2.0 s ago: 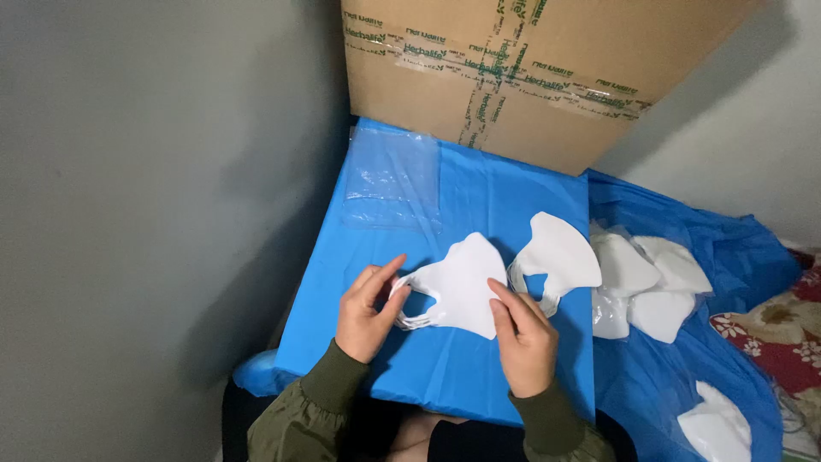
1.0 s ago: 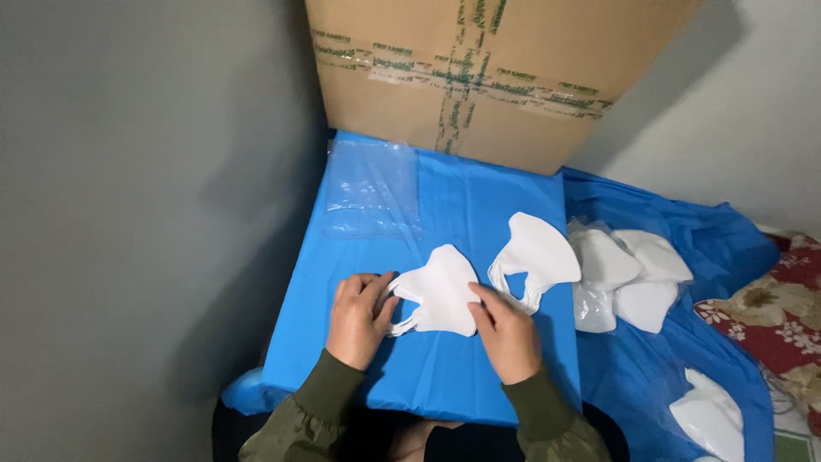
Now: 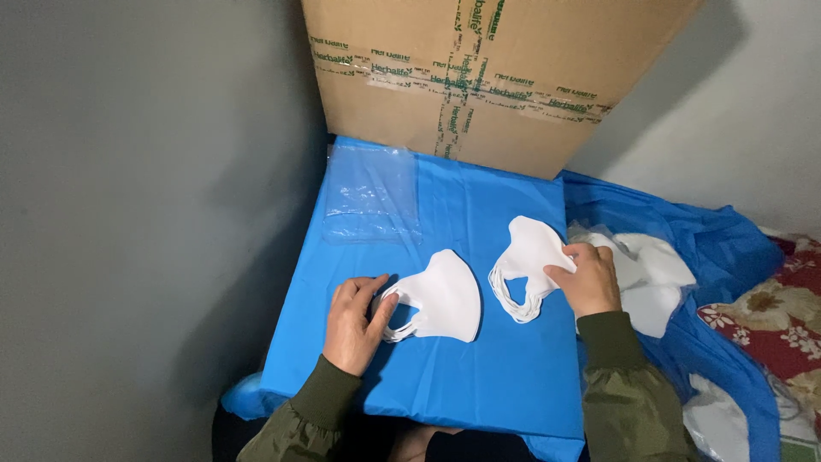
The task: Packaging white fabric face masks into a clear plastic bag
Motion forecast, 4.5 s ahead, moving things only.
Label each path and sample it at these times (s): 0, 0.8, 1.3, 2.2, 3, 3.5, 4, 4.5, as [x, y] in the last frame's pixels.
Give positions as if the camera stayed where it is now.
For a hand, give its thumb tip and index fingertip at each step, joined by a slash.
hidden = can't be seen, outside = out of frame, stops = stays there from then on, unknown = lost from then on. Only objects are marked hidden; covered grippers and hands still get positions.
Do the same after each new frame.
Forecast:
white fabric face mask: [536, 254] [536, 254] [536, 251] [438, 294] stops
right hand: [549, 266]/[567, 253] [547, 270]/[557, 230] [551, 258]/[560, 251] [469, 307]/[478, 270] [471, 306]/[463, 285] [547, 267]/[571, 238] [545, 266]/[567, 241] [545, 270]/[555, 263]

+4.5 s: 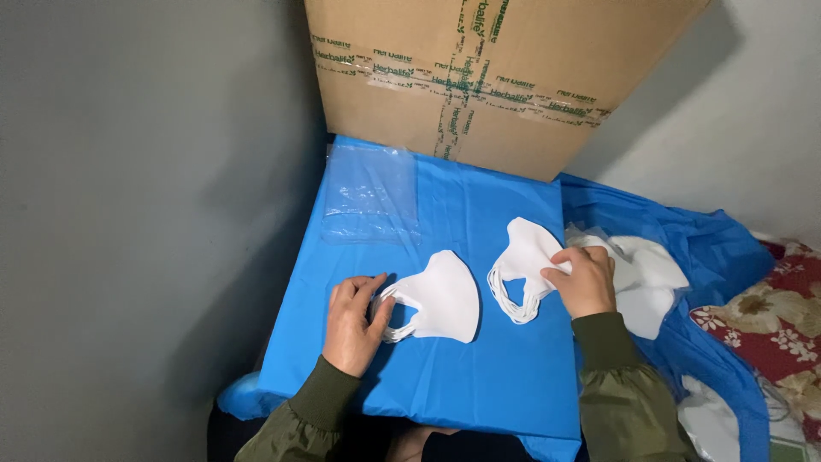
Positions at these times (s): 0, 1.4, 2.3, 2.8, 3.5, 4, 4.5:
white fabric face mask: [532, 254] [444, 293] [443, 295] [443, 295] [443, 295] hidden hidden
white fabric face mask: hidden [536, 256] [536, 256] [536, 256] [538, 255] [468, 280] [442, 294]
left hand: [390, 299]/[385, 279] [386, 299]/[385, 271] [395, 304]/[389, 278] [394, 302]/[388, 276] [394, 302]/[390, 276] [395, 330]/[382, 263] [381, 302]/[383, 276]
right hand: [544, 271]/[554, 265] [469, 310]/[467, 289] [550, 273]/[562, 254] [548, 269]/[568, 244] [571, 260]/[573, 258] [510, 298]/[509, 274] [478, 311]/[479, 276]

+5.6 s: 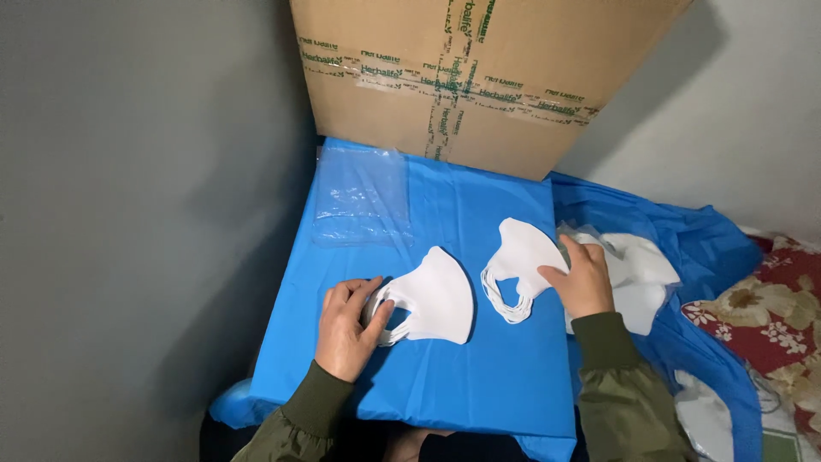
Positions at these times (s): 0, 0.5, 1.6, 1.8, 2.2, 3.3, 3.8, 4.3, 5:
white fabric face mask: [529, 255] [529, 255] [526, 256] [525, 255] [491, 293] [433, 296] stops
white fabric face mask: hidden hidden hidden hidden [527, 257] [527, 257] [527, 257] [522, 258] [496, 276]
left hand: [390, 304]/[381, 283] [391, 304]/[382, 282] [391, 305]/[381, 284] [391, 306]/[383, 284] [400, 336]/[397, 281] [377, 307]/[382, 283] [379, 301]/[373, 278] [381, 301]/[376, 280] [390, 319]/[386, 274]
right hand: [540, 267]/[566, 238] [541, 265]/[558, 241] [540, 270]/[547, 266] [541, 271]/[546, 270] [513, 310]/[522, 302] [458, 319]/[456, 294] [540, 271]/[559, 247] [539, 271]/[550, 266] [522, 289]/[509, 266]

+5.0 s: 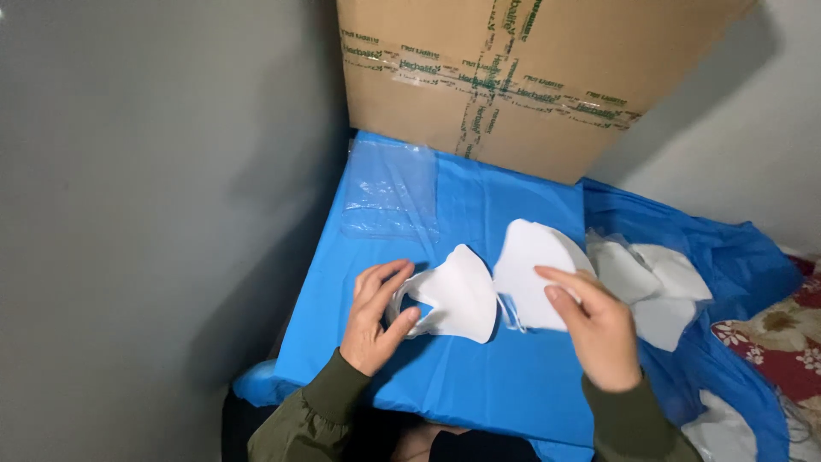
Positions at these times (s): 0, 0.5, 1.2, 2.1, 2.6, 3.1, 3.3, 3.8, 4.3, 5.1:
white fabric face mask: [531, 275] [462, 290] [457, 293] [460, 293] [460, 293] [460, 293] [460, 293] hidden hidden hidden
white fabric face mask: hidden [555, 261] [555, 261] [555, 261] [551, 259] [547, 263] [522, 283] [462, 289] [458, 294] [458, 286]
left hand: [416, 312]/[413, 268] [404, 297]/[404, 267] [400, 297]/[409, 273] [404, 293]/[403, 275] [404, 293]/[406, 275] [410, 295]/[410, 275] [426, 331]/[422, 269] [401, 295]/[403, 266] [412, 299]/[407, 270] [417, 281]/[411, 260]
right hand: [550, 292]/[538, 268] [489, 311]/[489, 285] [479, 314]/[481, 292] [562, 277]/[583, 259] [559, 278]/[571, 276] [563, 292]/[575, 292] [536, 317]/[549, 305] [487, 306]/[483, 289] [479, 308]/[479, 289] [475, 297]/[476, 282]

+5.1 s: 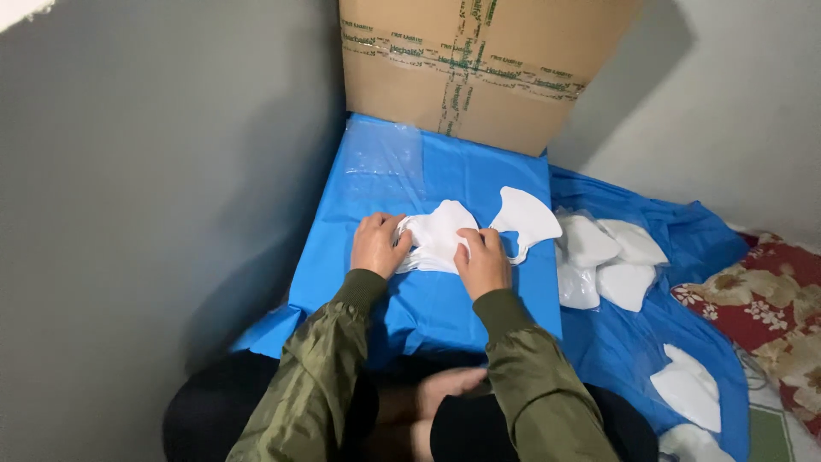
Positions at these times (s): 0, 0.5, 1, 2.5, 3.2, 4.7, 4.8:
white fabric face mask: [527, 218] [527, 218] [527, 218] [527, 218] [525, 215] [447, 225] [447, 226]
right hand: [461, 247]/[460, 234] [462, 245]/[462, 231] [463, 244]/[462, 230] [530, 233]/[536, 211] [531, 226]/[548, 207] [471, 240]/[469, 219] [470, 241]/[469, 220]

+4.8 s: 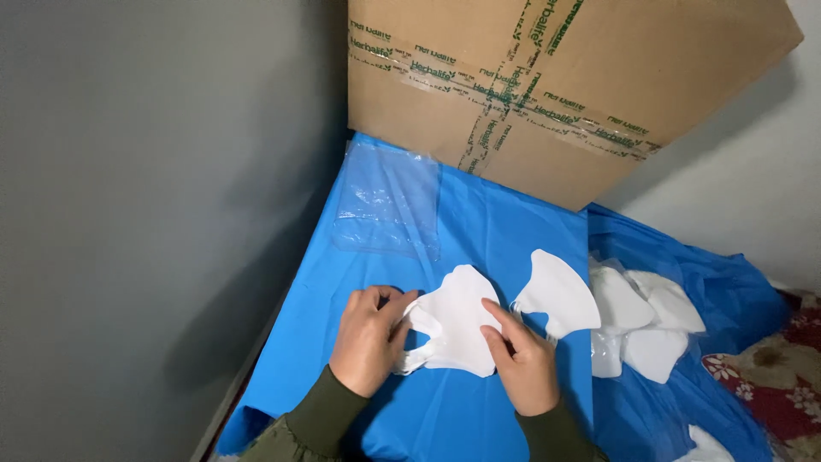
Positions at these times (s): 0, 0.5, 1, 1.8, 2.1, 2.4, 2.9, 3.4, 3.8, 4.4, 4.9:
white fabric face mask: [559, 293] [559, 293] [559, 293] [556, 295] [557, 298] [539, 330] [467, 326] [458, 321] stops
left hand: [405, 317]/[414, 293] [414, 323]/[402, 285] [411, 317]/[403, 285] [411, 319]/[405, 287] [414, 320]/[406, 284] [470, 374]/[448, 277] [401, 311]/[405, 284] [393, 321]/[404, 287] [387, 324]/[410, 293] [406, 318]/[396, 279] [404, 319]/[397, 280]
right hand: [484, 332]/[484, 304] [556, 314]/[562, 287] [562, 307]/[583, 278] [564, 318]/[577, 299] [570, 314]/[581, 314] [548, 342]/[571, 345] [495, 332]/[492, 313] [483, 330]/[489, 299] [493, 327]/[497, 296] [570, 300]/[588, 274] [566, 299]/[578, 284]

